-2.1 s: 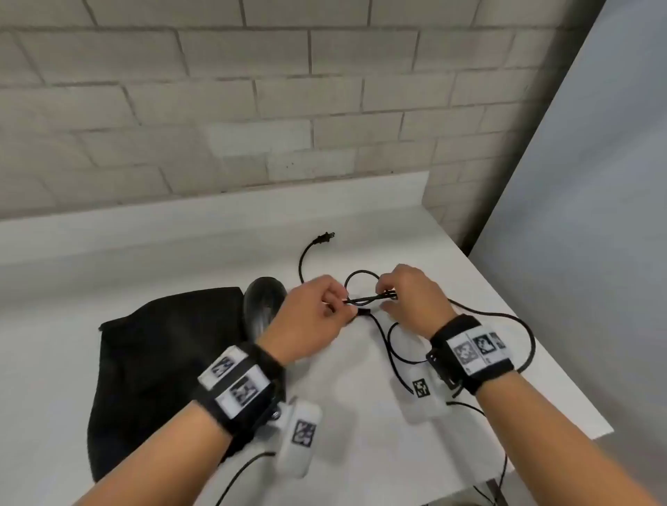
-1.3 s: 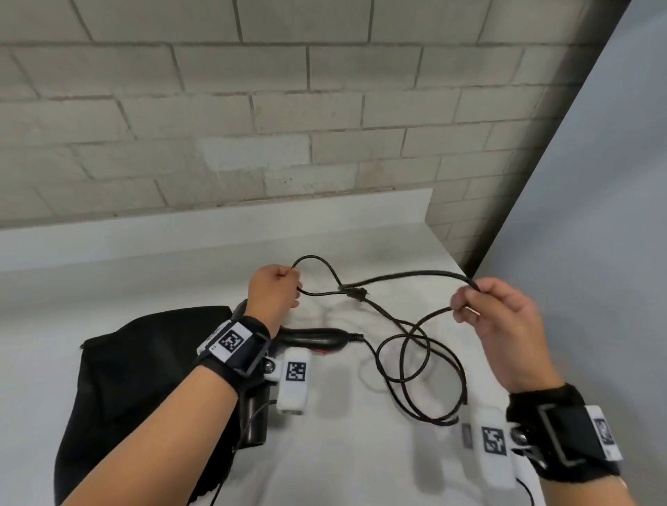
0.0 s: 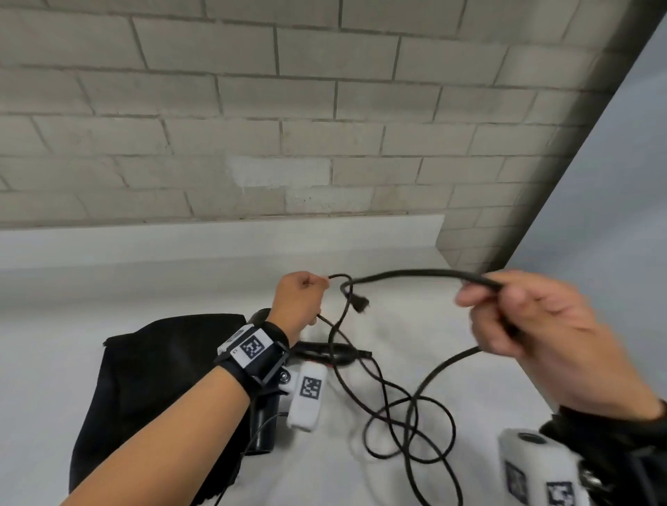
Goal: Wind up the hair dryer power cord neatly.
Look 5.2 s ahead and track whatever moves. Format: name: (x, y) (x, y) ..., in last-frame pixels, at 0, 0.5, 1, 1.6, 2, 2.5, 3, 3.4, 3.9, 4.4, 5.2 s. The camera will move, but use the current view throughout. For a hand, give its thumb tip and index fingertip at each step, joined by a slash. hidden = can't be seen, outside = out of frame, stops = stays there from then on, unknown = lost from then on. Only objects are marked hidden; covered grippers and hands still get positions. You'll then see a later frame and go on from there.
black hair dryer power cord: (386, 386) (382, 386) (386, 392) (340, 402) (331, 387) (369, 368) (373, 375) (338, 397) (360, 373) (362, 370) (396, 369)
left hand: (323, 278)/(329, 290) (366, 298)/(365, 308) (306, 276)/(308, 281) (293, 266)/(308, 272) (307, 252)/(326, 271) (359, 398)/(353, 401) (285, 307)/(262, 332) (312, 359)/(302, 343) (262, 300)/(246, 344) (340, 401)/(316, 397) (391, 327)/(373, 344)
right hand: (515, 285)/(464, 294) (454, 277)/(406, 285) (607, 274)/(575, 286) (426, 350)/(436, 336) (334, 367)/(325, 368) (444, 245)/(428, 250) (438, 331)/(449, 296) (324, 333)/(311, 327) (409, 333)/(407, 299) (383, 286)/(375, 308) (474, 231)/(458, 256)

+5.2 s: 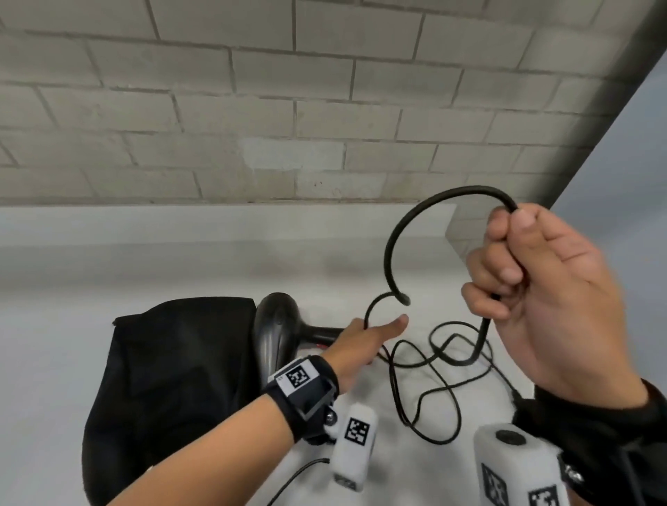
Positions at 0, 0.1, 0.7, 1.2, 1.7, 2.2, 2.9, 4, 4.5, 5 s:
black hair dryer: (279, 334) (279, 334) (279, 334) (279, 334) (308, 350) (277, 334) (324, 400) (267, 374) (263, 401) (273, 402)
black hair dryer power cord: (417, 355) (423, 356) (453, 362) (442, 358) (420, 341) (401, 335) (376, 328) (340, 327) (383, 360) (380, 368)
left hand: (408, 314)/(386, 331) (397, 311)/(407, 330) (392, 129)/(392, 151) (434, 169)/(435, 185) (428, 247)/(427, 254) (381, 231)/(402, 302) (260, 210)/(254, 251) (297, 224)/(320, 256) (331, 250)/(356, 317) (328, 263)/(314, 311)
right hand: (518, 212)/(502, 238) (544, 205)/(528, 229) (569, 293)/(597, 281) (386, 427)/(388, 421) (425, 333)/(423, 355) (411, 253)/(408, 273) (357, 272)/(359, 281) (378, 340)/(369, 342) (381, 244)/(372, 266) (359, 252)/(343, 264)

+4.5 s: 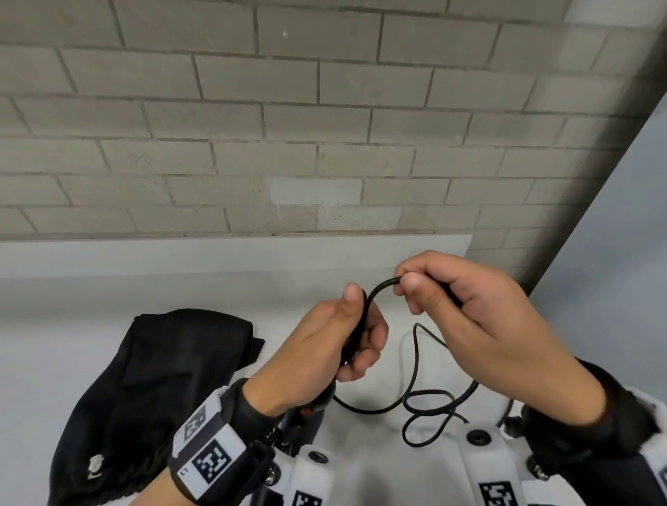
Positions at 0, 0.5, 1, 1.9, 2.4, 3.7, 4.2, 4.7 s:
black hair dryer: (302, 423) (307, 426) (311, 411) (303, 407) (301, 405) (316, 437) stops
black hair dryer power cord: (410, 386) (406, 395) (372, 335) (362, 347) (366, 355) (384, 327) (381, 321) (375, 343)
left hand: (359, 284)/(381, 346) (356, 295)/(343, 340) (333, 280)/(349, 313) (260, 272)/(291, 271) (263, 266)/(295, 262) (372, 316)/(386, 336) (368, 317)/(385, 347) (351, 315)/(358, 349)
right hand: (404, 278)/(396, 298) (382, 285)/(366, 295) (390, 271)/(388, 307) (399, 388)/(379, 383) (419, 411)/(399, 402) (407, 304)/(393, 302) (388, 316)/(372, 334) (374, 323)/(366, 339)

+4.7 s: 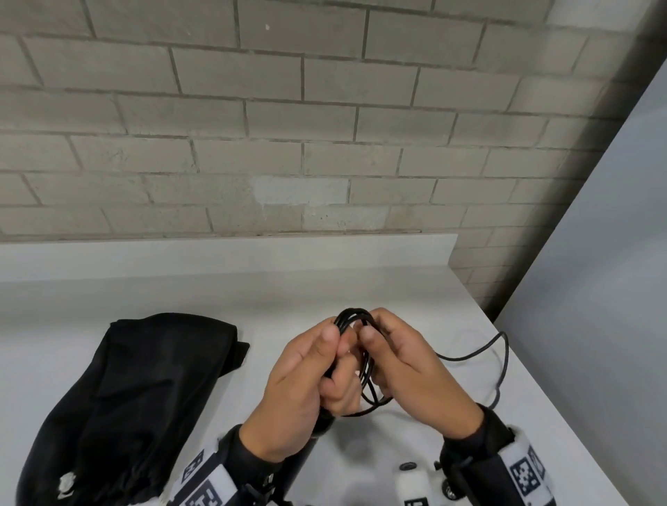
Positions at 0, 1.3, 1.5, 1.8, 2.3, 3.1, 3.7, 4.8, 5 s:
black hair dryer: (302, 454) (281, 423) (280, 423) (266, 408) (262, 419) (301, 449) (304, 468) (298, 441) (295, 438)
black hair dryer power cord: (363, 349) (306, 297) (303, 299) (267, 272) (286, 278) (317, 308) (343, 308) (362, 352) (366, 354)
left hand: (338, 323)/(345, 357) (252, 287)/(272, 315) (244, 286)/(262, 317) (199, 251)/(220, 275) (222, 261)/(241, 291) (302, 297)/(318, 325) (346, 317)/(352, 351) (351, 323)/(339, 365) (346, 320)/(339, 362)
right hand: (361, 329)/(354, 345) (485, 283)/(462, 284) (470, 271)/(453, 288) (462, 316)/(521, 327) (411, 362)/(393, 354) (368, 385)/(384, 449) (350, 372)/(363, 384) (366, 330)/(355, 342) (372, 335)/(385, 359)

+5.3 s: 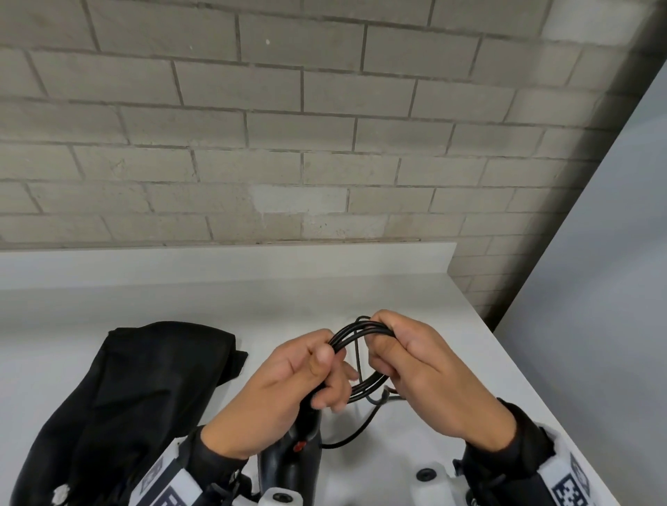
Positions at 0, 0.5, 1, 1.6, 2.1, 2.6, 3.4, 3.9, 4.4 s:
black hair dryer: (291, 455) (285, 453) (289, 456) (292, 447) (299, 449) (304, 452) (309, 446) (310, 440) (318, 433)
black hair dryer power cord: (360, 363) (362, 374) (369, 386) (358, 356) (360, 351) (371, 340) (378, 339) (381, 340) (383, 343)
left hand: (333, 344)/(336, 377) (333, 344)/(305, 376) (347, 352)/(329, 388) (330, 315)/(341, 342) (329, 311)/(350, 346) (347, 312)/(367, 342) (347, 310)/(367, 326) (345, 306)/(370, 323) (354, 303)/(375, 324)
right hand: (370, 335)/(386, 361) (398, 341)/(391, 329) (389, 344)/(353, 341) (354, 374)/(372, 316) (337, 378)/(361, 344) (363, 354)/(348, 345) (426, 320)/(405, 316) (443, 330)/(427, 338) (469, 364)/(416, 306)

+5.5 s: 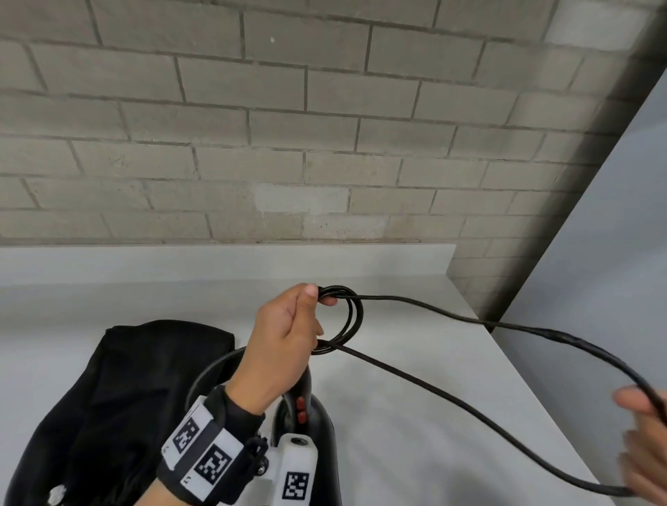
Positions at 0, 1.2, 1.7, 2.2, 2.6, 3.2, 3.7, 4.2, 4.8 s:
black hair dryer: (307, 423) (309, 420) (315, 426) (302, 423) (305, 429) (299, 421) (301, 430) (304, 431) (309, 445)
black hair dryer power cord: (352, 321) (356, 334) (368, 344) (346, 337) (352, 344) (337, 332) (350, 346) (338, 332) (365, 352)
left hand: (310, 284)/(337, 302) (322, 285)/(345, 310) (344, 296)/(359, 319) (313, 287)/(335, 311) (330, 294)/(348, 319) (300, 286)/(326, 308) (324, 299)/(345, 323) (312, 295)/(330, 307) (338, 319)/(347, 351)

